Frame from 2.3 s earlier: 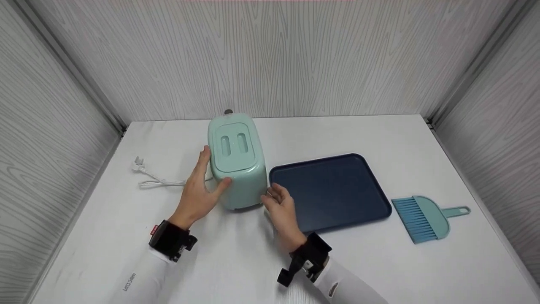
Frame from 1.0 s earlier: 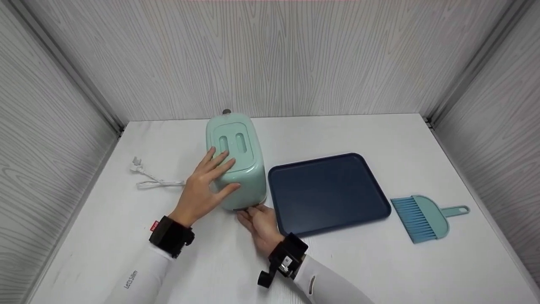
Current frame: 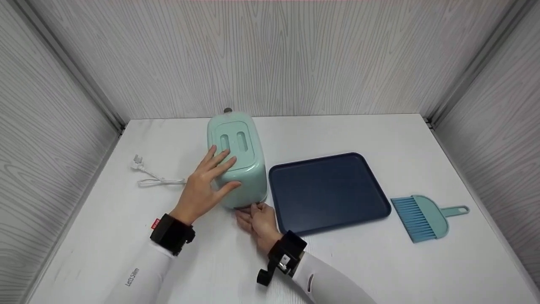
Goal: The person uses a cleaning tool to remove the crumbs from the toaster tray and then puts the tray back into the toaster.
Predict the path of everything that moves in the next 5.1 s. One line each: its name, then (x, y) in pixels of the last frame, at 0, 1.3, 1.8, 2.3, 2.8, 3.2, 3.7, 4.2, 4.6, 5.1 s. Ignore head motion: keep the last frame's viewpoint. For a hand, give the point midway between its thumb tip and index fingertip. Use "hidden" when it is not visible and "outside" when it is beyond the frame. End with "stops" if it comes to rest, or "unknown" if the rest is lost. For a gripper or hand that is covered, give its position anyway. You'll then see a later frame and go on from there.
metal crumb tray with gray handle: hidden (244, 208) (247, 209) (248, 212) (248, 216) (249, 219) (249, 223) (250, 226) (251, 229) (252, 232)
right hand: (246, 201) (244, 202) (245, 209) (247, 216) (249, 222) (249, 228) (252, 236) (252, 240) (254, 245) (256, 250)

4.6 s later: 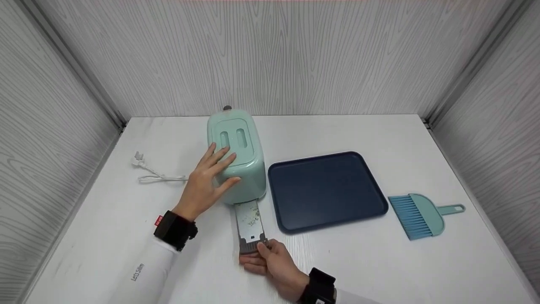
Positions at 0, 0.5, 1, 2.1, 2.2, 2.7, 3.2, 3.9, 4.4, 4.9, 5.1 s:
metal crumb tray with gray handle: (250, 225) (251, 228) (254, 232) (263, 233) (265, 232) (276, 227) (295, 216) (305, 205) (309, 200) (308, 196) (308, 194)
right hand: (253, 241) (255, 245) (258, 251) (267, 256) (269, 254) (280, 248) (298, 237) (308, 227) (313, 223) (313, 218) (312, 216)

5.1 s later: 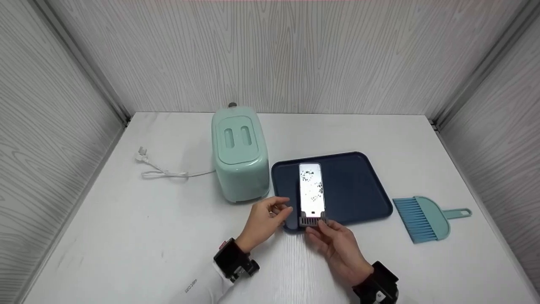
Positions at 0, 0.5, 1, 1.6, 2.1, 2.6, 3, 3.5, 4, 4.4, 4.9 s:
right hand: (315, 217) (312, 212) (310, 211) (312, 210) (313, 212) (356, 194) (402, 176) (431, 175) (443, 196) (441, 211) (441, 210)

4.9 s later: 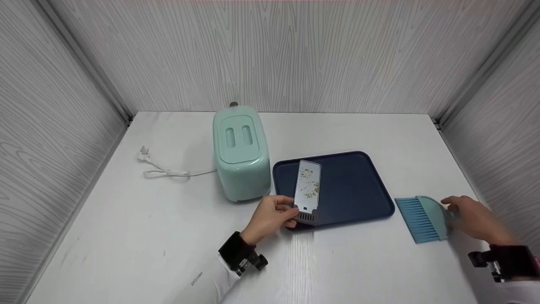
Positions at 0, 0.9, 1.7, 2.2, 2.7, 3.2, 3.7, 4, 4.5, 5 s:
teal hand brush: (429, 219) (432, 218) (430, 211) (432, 209) (433, 202) (424, 185) (393, 177) (376, 173) (354, 171) (334, 171)
right hand: (444, 209) (453, 215) (448, 217) (448, 214) (446, 209) (439, 193) (409, 186) (391, 182) (370, 180) (351, 179)

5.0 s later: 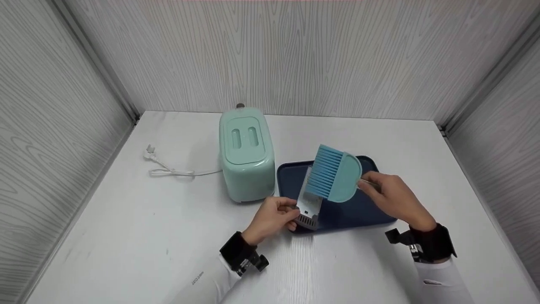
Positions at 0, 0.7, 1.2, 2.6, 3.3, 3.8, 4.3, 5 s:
metal crumb tray with gray handle: (310, 199) (309, 211) (305, 202) (305, 214) (303, 201) (306, 200) (308, 199) (306, 214)
teal hand brush: (340, 176) (330, 186) (336, 190) (331, 188) (334, 198) (341, 193) (346, 185) (329, 189)
right hand: (355, 183) (345, 189) (350, 192) (346, 192) (347, 196) (354, 191) (360, 187) (342, 191)

